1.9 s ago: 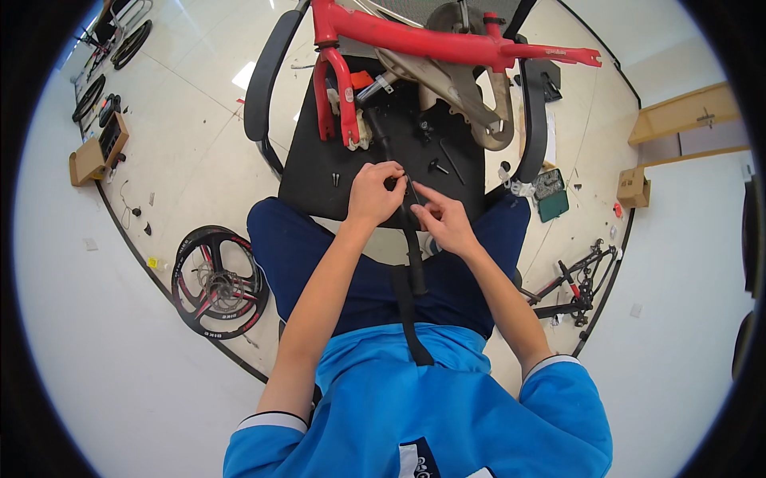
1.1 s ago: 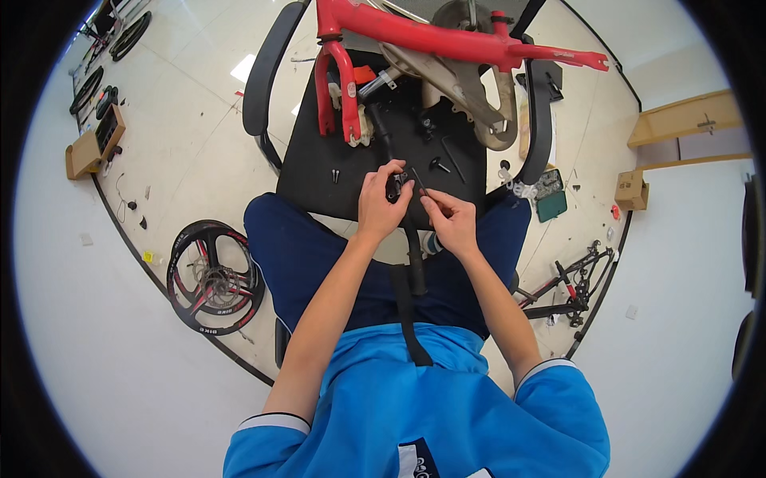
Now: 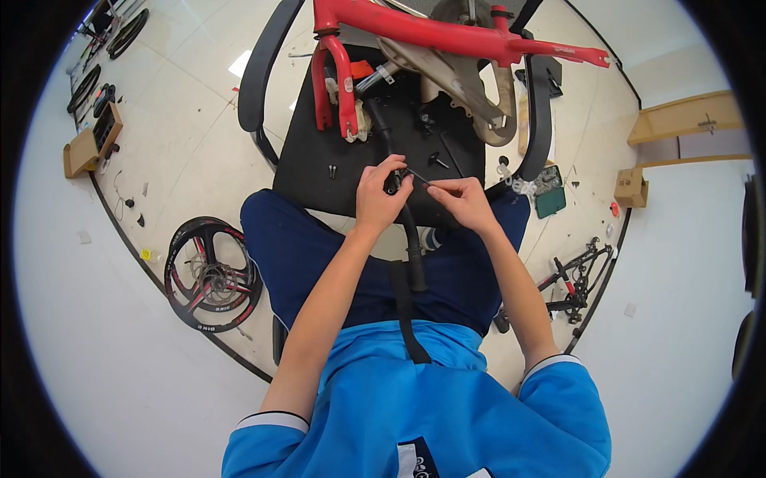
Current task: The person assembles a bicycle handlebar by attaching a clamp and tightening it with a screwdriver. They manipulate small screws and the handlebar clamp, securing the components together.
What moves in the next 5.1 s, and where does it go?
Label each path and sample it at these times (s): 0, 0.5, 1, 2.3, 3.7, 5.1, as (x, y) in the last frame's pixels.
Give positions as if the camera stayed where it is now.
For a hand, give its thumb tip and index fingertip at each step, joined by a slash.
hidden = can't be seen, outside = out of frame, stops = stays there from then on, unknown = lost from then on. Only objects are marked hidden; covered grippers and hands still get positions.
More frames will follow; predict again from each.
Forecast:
thin black hex key: (421, 178) (410, 199) (404, 197) (413, 206) (414, 208) (439, 181)
left hand: (408, 180)/(403, 166) (404, 194)/(384, 164) (405, 196)/(391, 172) (410, 196)/(392, 175) stops
right hand: (431, 191)/(427, 188) (407, 207)/(414, 202) (394, 231)/(398, 219) (394, 245)/(387, 225) (415, 245)/(415, 234) (457, 185)/(463, 190)

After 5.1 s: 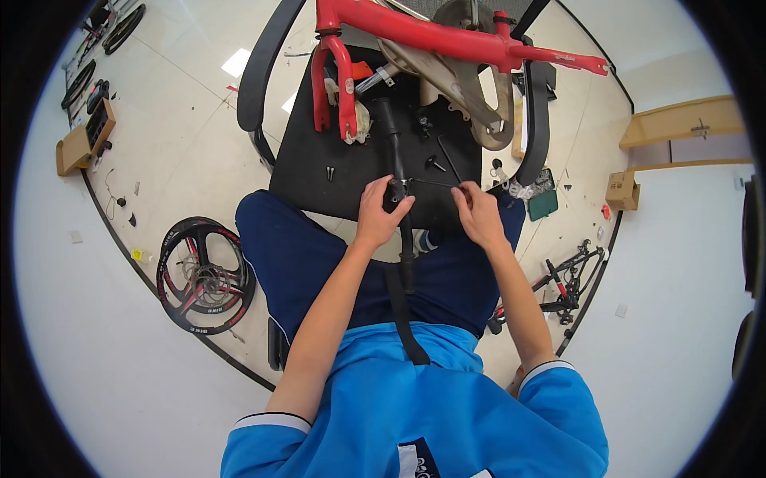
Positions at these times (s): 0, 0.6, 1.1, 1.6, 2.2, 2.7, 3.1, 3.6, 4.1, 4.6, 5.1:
thin black hex key: (436, 184) (416, 205) (422, 196) (415, 200) (412, 201) (397, 211) (404, 187) (414, 157) (394, 155) (401, 159) (390, 193)
left hand: (410, 200)/(390, 176) (409, 199)/(389, 177) (408, 196)/(389, 174) (407, 198)/(389, 173) (408, 198)/(390, 173) (413, 197)/(391, 174) (409, 199)/(399, 180) (417, 200)/(400, 175) (403, 197)/(391, 206) (389, 193)/(390, 213) (393, 215)/(391, 209)
right hand: (454, 188)/(460, 193) (416, 224)/(421, 239) (428, 211)/(419, 219) (419, 208)/(415, 217) (418, 210)/(413, 222) (388, 245)/(399, 229) (333, 186)/(342, 171) (401, 127)/(405, 118) (402, 159)/(388, 115) (419, 155)/(429, 147) (398, 225)/(399, 215)

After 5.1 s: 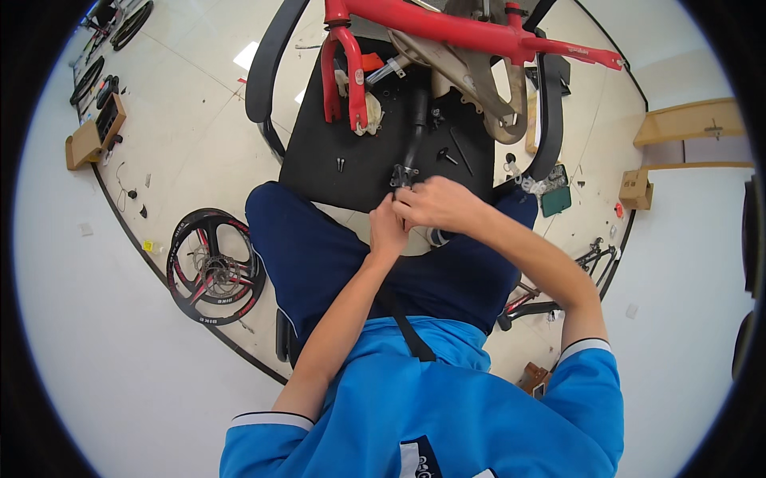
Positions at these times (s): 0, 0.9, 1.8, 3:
black handlebar with clamp: (403, 177) (409, 193) (415, 195) (424, 183)
thin black hex key: (401, 185) hidden (431, 204) (377, 180)
left hand: (405, 207)/(402, 201) (409, 216)/(400, 227) (417, 218)/(407, 237) (422, 222)/(407, 210)
right hand: (409, 218)/(410, 208) (355, 190)/(351, 181) (435, 217)/(446, 224) (399, 169)/(382, 175)

